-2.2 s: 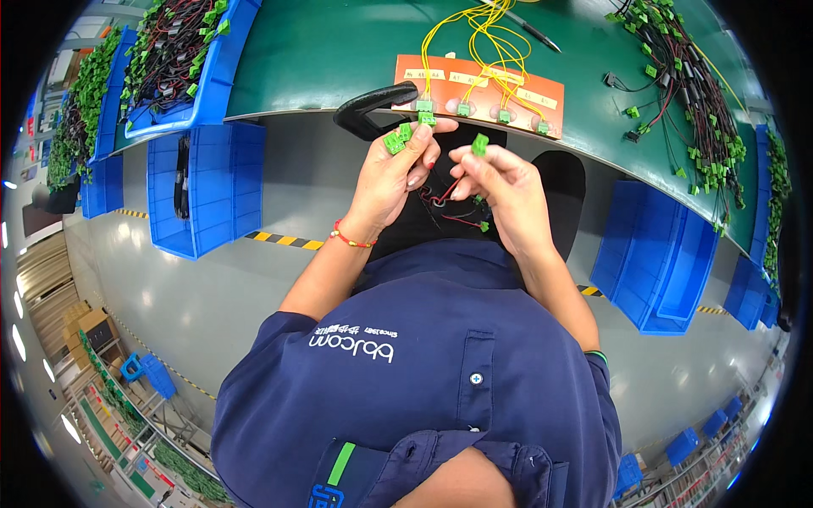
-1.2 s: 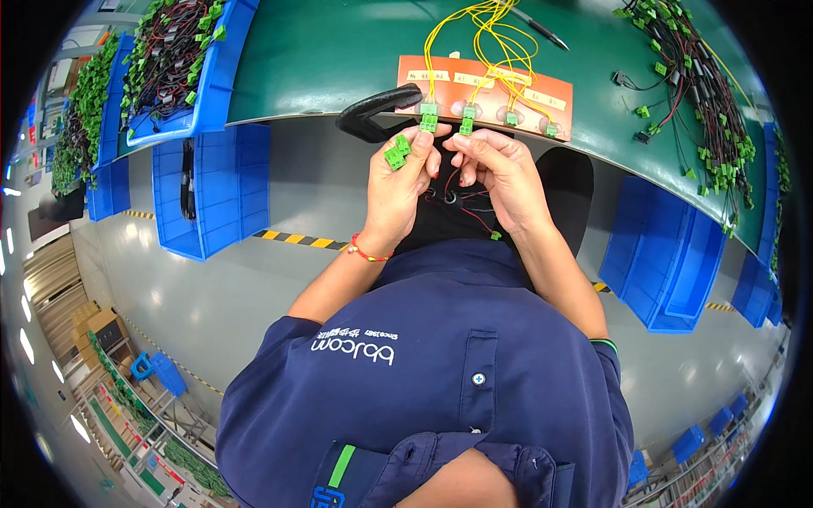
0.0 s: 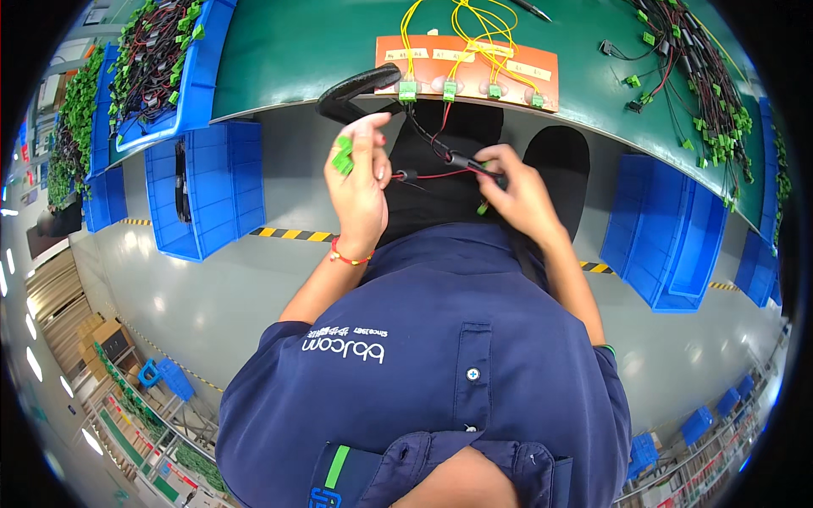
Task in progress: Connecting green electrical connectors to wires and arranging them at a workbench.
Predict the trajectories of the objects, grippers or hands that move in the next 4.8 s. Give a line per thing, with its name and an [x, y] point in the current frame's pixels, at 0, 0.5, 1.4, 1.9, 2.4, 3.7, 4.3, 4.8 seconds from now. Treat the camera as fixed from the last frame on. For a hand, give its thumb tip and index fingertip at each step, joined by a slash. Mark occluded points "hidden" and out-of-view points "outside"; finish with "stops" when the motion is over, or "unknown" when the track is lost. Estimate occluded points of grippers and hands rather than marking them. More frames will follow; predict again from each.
bunch of wire harnesses with green connectors: [344, 156] [492, 206] [487, 198] [492, 217] hidden [460, 154] [447, 137] [456, 128]
red and black wire harness with green connectors: [455, 159] [521, 172] [504, 157] [465, 153] [471, 153] [498, 177] [500, 179] [510, 184]
left hand: [360, 126]/[382, 114] [516, 192]/[535, 173] [515, 190]/[518, 170] [471, 210]/[500, 176] [488, 188]/[490, 167] [491, 139]/[495, 140] [476, 124]/[500, 137] [481, 107]/[502, 116]
right hand: [485, 180]/[485, 161] [568, 209]/[558, 177] [539, 129]/[523, 125] [541, 131]/[525, 130] [554, 131]/[536, 116] [541, 124]/[519, 145] [540, 118]/[511, 127] [565, 146]/[539, 144]

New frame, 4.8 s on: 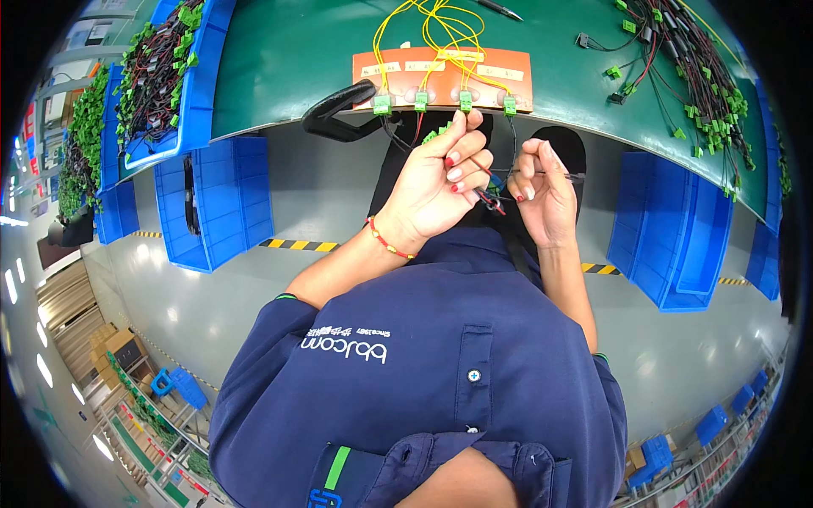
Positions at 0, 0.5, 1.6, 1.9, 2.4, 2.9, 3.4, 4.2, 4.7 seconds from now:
bunch of wire harnesses with green connectors: [434, 136] [427, 147] [369, 138] [398, 189] [402, 185] [408, 185] [388, 169] [448, 180] [499, 146]
red and black wire harness with green connectors: [493, 188] [477, 177] [433, 196] [467, 220] hidden hidden hidden hidden hidden
red and black wire harness with green connectors: hidden hidden hidden hidden hidden hidden [674, 80] [553, 166] [577, 155]
left hand: [458, 113]/[478, 120] [456, 134]/[484, 135] [396, 123]/[415, 139] [435, 190]/[450, 206] [447, 193]/[458, 188] [455, 194]/[464, 190] [415, 154]/[451, 173] [482, 175]/[504, 177] [541, 159]/[561, 163]
right hand: [550, 146]/[523, 146] [623, 153]/[551, 133] [476, 135]/[449, 154] [487, 240]/[477, 215] [673, 10]/[686, 7] unknown

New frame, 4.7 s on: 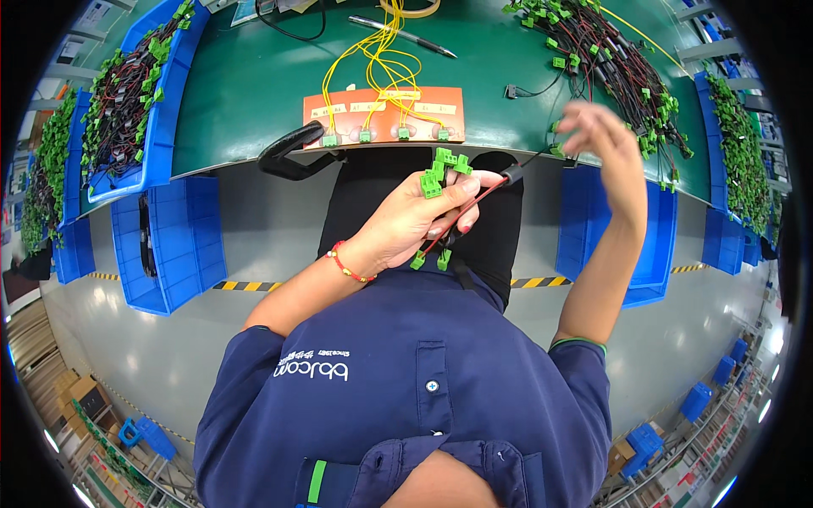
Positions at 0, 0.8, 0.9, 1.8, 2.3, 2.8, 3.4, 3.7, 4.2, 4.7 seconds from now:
bunch of wire harnesses with green connectors: [440, 174] [441, 181] [443, 179] [407, 203] [389, 211] [374, 198] [347, 175] [346, 169] [348, 166] [324, 197]
red and black wire harness with green connectors: [511, 175] [508, 171] [509, 170] [468, 173] [444, 218] [407, 215] [394, 212] [408, 198] [409, 215] [376, 216]
left hand: [477, 183]/[498, 184] [476, 195]/[489, 185] [476, 195]/[490, 186] [446, 214]/[462, 206] [419, 214]/[430, 212] [410, 196]/[421, 186] [375, 163]/[394, 165] [374, 156]/[399, 161] [364, 154]/[363, 168] [350, 178]/[368, 168]
right hand: [586, 122]/[569, 120] [624, 35]/[620, 40] [626, 33]/[621, 39] [568, 214]/[566, 222] [458, 194]/[435, 205] [416, 211]/[410, 189] [415, 182]/[411, 174] [458, 185]/[447, 165] [469, 199]/[441, 207] [390, 180]/[376, 208]

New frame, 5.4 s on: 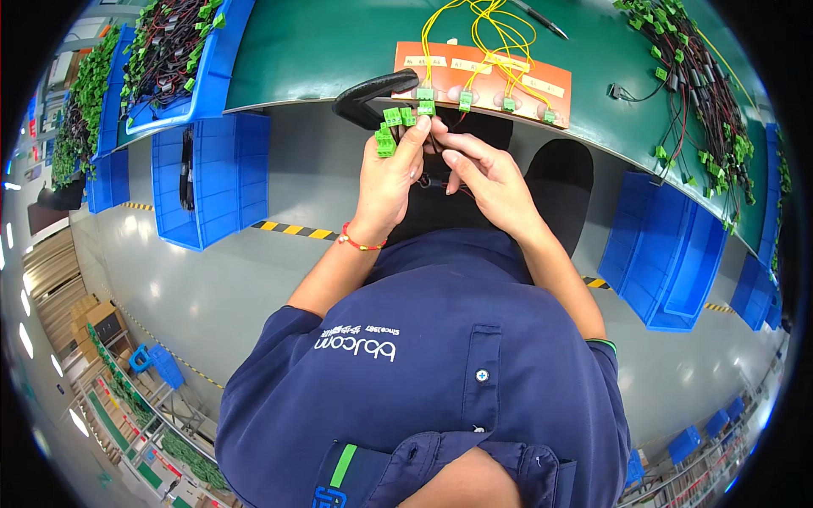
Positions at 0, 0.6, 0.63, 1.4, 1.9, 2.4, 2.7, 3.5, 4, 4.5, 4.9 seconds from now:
bunch of wire harnesses with green connectors: [390, 131] [385, 124] [384, 122] [407, 168] [381, 177] [420, 161] [423, 153] [420, 168] [427, 174] [448, 162] [404, 155]
red and black wire harness with green connectors: [436, 159] [443, 159] [443, 159] [451, 186] [451, 175] [459, 179] [463, 175] [473, 181] [478, 176] [481, 184] [459, 177]
left hand: [421, 119]/[440, 127] [418, 112]/[431, 121] [417, 111]/[432, 119] [443, 167]/[454, 172] [417, 162]/[417, 142] [459, 163]/[456, 155] [465, 156]/[456, 154] [462, 172]/[453, 174] [467, 180]/[463, 166] [488, 169]/[481, 165] [434, 147]/[442, 148]
right hand: [448, 154]/[428, 141] [500, 175]/[483, 170] [500, 174]/[483, 169] [547, 159]/[528, 150] [485, 168]/[474, 172] [470, 177]/[472, 153] [481, 160]/[481, 147] [513, 126]/[498, 147] [516, 120]/[490, 134] [493, 180]/[499, 166] [515, 166]/[512, 160]

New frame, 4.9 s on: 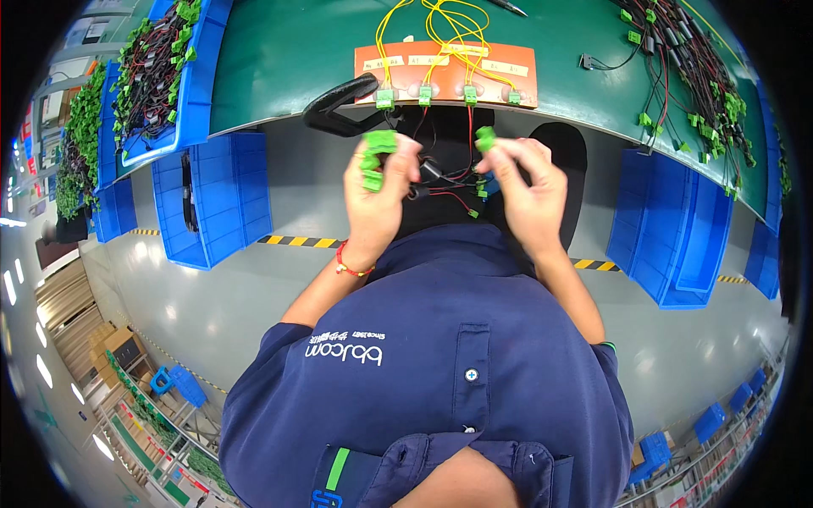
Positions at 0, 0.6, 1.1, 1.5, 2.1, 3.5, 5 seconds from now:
bunch of wire harnesses with green connectors: [376, 157] [390, 165] [384, 169] [387, 162] [387, 169] [371, 122] [112, 104]
left hand: [404, 146]/[413, 145] [418, 160]/[429, 160] [413, 162]/[426, 163] [417, 157]/[428, 158] [416, 163]/[427, 159] [412, 109]/[440, 116] [123, 93]/[117, 84]
right hand: [489, 153]/[486, 148] [508, 119]/[497, 116] [452, 159]/[442, 145] [469, 225]/[455, 220] [443, 233]/[428, 226] [485, 122]/[454, 128] unknown

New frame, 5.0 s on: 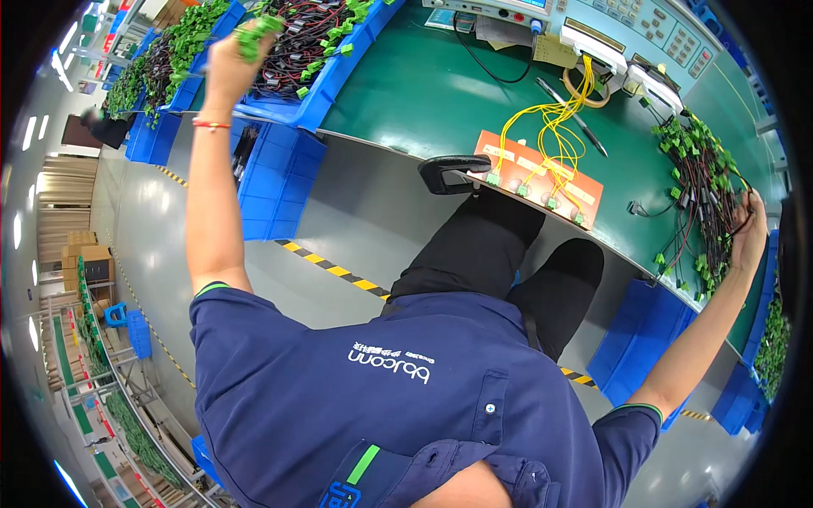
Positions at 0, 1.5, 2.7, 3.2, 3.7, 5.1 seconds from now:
red and black wire harness with green connectors: hidden [702, 267] [715, 241] [749, 225] [772, 212] [588, 270]
left hand: [274, 35]/[272, 22] [363, 122]/[382, 111] [469, 237]/[494, 235] [475, 254]/[499, 252] [475, 251]/[500, 250] [561, 305]/[591, 270]
right hand: [756, 194]/[751, 199] [727, 269]/[722, 257] [736, 223]/[727, 210] unknown

